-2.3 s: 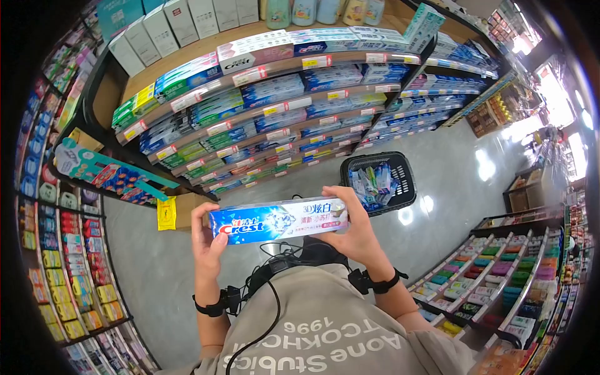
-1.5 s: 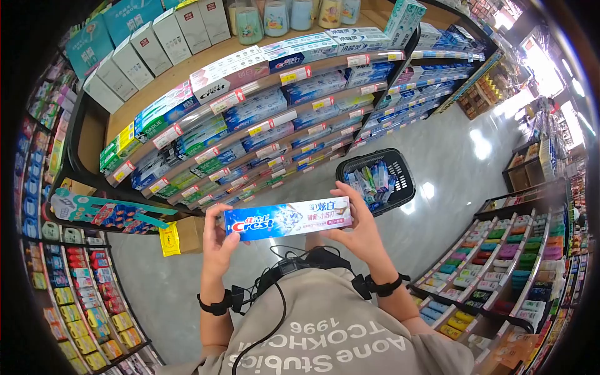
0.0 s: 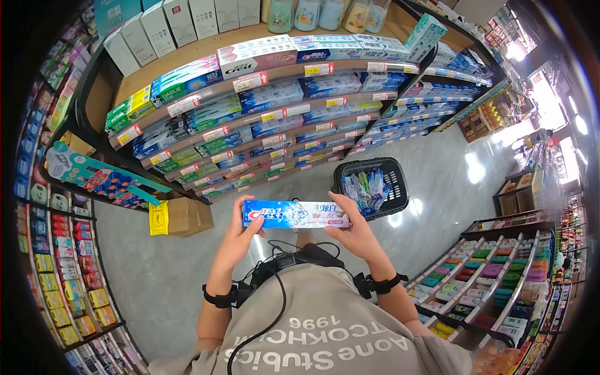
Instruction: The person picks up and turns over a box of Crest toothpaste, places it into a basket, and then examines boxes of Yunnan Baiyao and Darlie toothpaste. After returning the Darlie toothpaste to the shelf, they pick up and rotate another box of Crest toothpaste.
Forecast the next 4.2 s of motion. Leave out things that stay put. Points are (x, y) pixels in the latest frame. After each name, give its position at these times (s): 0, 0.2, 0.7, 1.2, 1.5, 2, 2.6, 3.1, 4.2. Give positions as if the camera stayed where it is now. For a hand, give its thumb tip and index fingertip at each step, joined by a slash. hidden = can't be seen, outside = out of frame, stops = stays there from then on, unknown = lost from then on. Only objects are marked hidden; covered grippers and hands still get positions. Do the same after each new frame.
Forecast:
blue and white Crest toothpaste box: (296, 215) (292, 215) (291, 223) (288, 230) (282, 233) (287, 237) (300, 239) (298, 235) (284, 179)
left hand: (262, 217)/(254, 200) (256, 218)/(249, 200) (254, 225)/(248, 207) (251, 232)/(245, 215) (247, 237)/(240, 220) (252, 241)/(246, 223) unknown
right hand: (327, 230)/(332, 195) (323, 231)/(326, 195) (323, 237)/(326, 202) (321, 243)/(325, 209) (317, 245)/(318, 211) (322, 249)/(323, 216) (333, 252)/(336, 219) (331, 248)/(333, 216) (320, 182)/(329, 151)

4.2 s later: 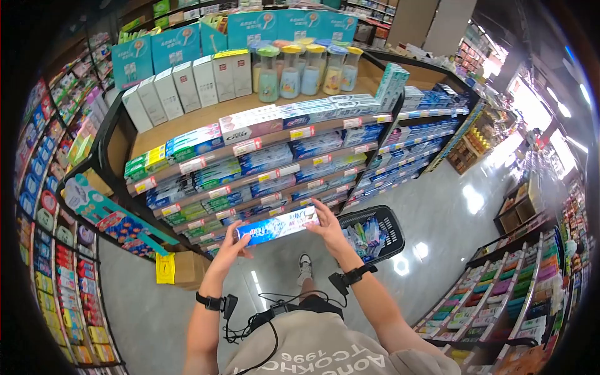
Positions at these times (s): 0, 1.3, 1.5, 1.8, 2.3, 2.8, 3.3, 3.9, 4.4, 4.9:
blue and white Crest toothpaste box: (277, 226) (307, 256) (315, 257) (312, 254) (303, 238) (316, 184) (326, 147) (320, 143) stops
left hand: (248, 236)/(243, 224) (279, 253)/(281, 252) (287, 252)/(287, 246) (283, 256)/(277, 246) (276, 244)/(268, 235) (298, 193)/(284, 175) (311, 159)/(294, 147) (310, 153)/(293, 146) (308, 151)/(295, 148) (310, 148)/(297, 148)
right hand: (307, 226)/(314, 201) (343, 254)/(341, 249) (352, 258)/(350, 255) (351, 252)/(347, 250) (341, 235)/(338, 232) (349, 192)/(346, 188) (348, 154)/(349, 144) (340, 142)/(343, 135) (337, 141)/(343, 135) (336, 146)/(344, 137)

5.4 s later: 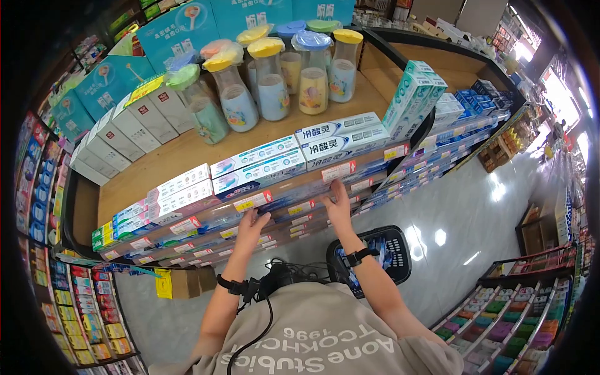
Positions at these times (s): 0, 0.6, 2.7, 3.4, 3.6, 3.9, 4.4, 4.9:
purple and white Yunnan Baiyao toothpaste box: hidden hidden hidden (229, 344) (235, 353) (244, 362) (281, 366) (353, 370)
left hand: (268, 214)/(259, 204) (258, 252)/(252, 233) (226, 331)/(225, 317) (197, 363)/(184, 336) (202, 366)/(184, 338) (219, 366)/(207, 346) outside/(239, 356) outside/(317, 369)
right hand: (320, 197)/(334, 178) (377, 231)/(376, 227) (349, 317)/(354, 321) (264, 359)/(264, 344) (269, 367)/(269, 353) (280, 368)/(279, 352) (331, 369)/(323, 350) (393, 362)/(387, 350)

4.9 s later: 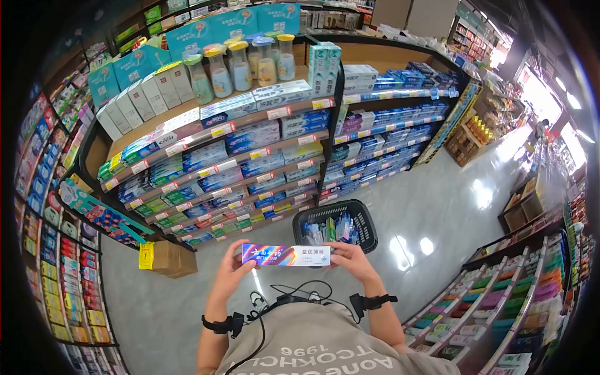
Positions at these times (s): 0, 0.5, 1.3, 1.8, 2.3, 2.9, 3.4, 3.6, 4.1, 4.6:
purple and white Yunnan Baiyao toothpaste box: (286, 256) (347, 258) (390, 243) (411, 230) (443, 214) (453, 202) (455, 185) (459, 179) (465, 165) (459, 159)
left hand: (256, 263)/(249, 242) (321, 263)/(314, 243) (370, 239)/(366, 222) (392, 221)/(388, 217) (428, 198)/(422, 206) (438, 176)/(427, 194) (440, 168)/(434, 187) (446, 165)/(443, 185) (459, 161)/(454, 164) (453, 167)/(443, 158)
right hand: (331, 258)/(324, 245) (386, 264)/(380, 251) (416, 261)/(417, 246) (434, 245)/(430, 240) (462, 226)/(456, 233) (474, 208)/(469, 222) (469, 183)/(468, 197) (471, 174)/(471, 189) (477, 171)/(470, 166) (471, 161)/(463, 151)

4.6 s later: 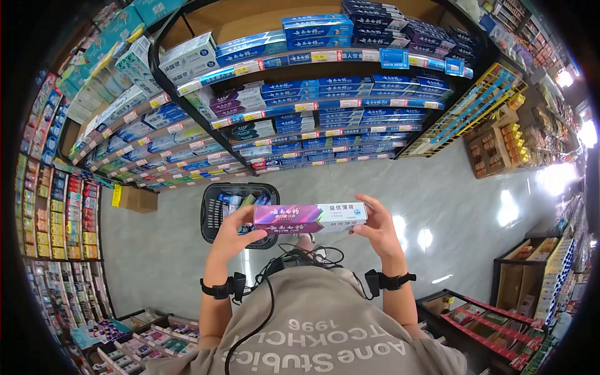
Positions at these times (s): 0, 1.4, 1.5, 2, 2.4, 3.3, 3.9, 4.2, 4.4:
purple and white Yunnan Baiyao toothpaste box: (309, 217) (243, 120) (240, 118) (235, 117) (241, 122) (237, 148) (232, 139) stops
left hand: (264, 233)/(261, 205) (217, 148)/(208, 123) (213, 149)/(205, 124) (208, 146)/(201, 124) (207, 135)/(210, 132) (204, 161)/(212, 164) (201, 150)/(208, 158) stops
right hand: (352, 229)/(353, 199) (282, 124)/(277, 92) (278, 120)/(271, 89) (271, 116)/(263, 93) (274, 119)/(274, 100) (267, 146)/(265, 121) (265, 134)/(262, 114) (259, 131)/(258, 111) (259, 133)/(257, 113)

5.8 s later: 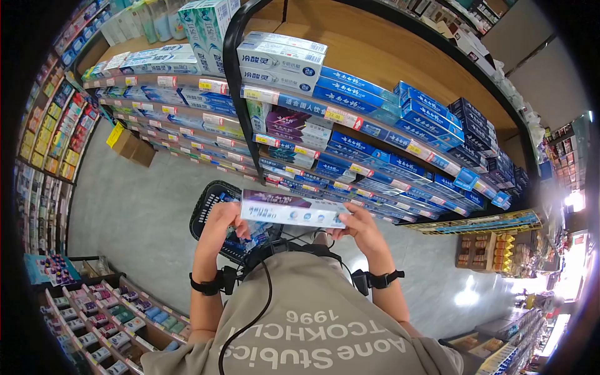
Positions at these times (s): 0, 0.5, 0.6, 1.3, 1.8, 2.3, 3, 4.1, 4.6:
purple and white Yunnan Baiyao toothpaste box: (293, 209) (297, 212) (294, 213) (281, 219) (281, 223) (298, 208) (310, 123) (293, 118) (290, 119)
left hand: (237, 204)/(238, 227) (237, 205)/(235, 234) (234, 206)/(236, 232) (244, 231)/(239, 203) (240, 232)/(238, 212) (263, 221)/(265, 195) (242, 215)/(243, 198) (230, 221)/(229, 206) (221, 225)/(223, 219)
right hand: (339, 216)/(333, 211) (344, 212)/(337, 221) (342, 215)/(334, 218) (331, 229)/(333, 207) (340, 230)/(338, 217) (330, 229)/(333, 206) (339, 137)/(346, 125) (296, 141)/(298, 110) (286, 136)/(287, 107)

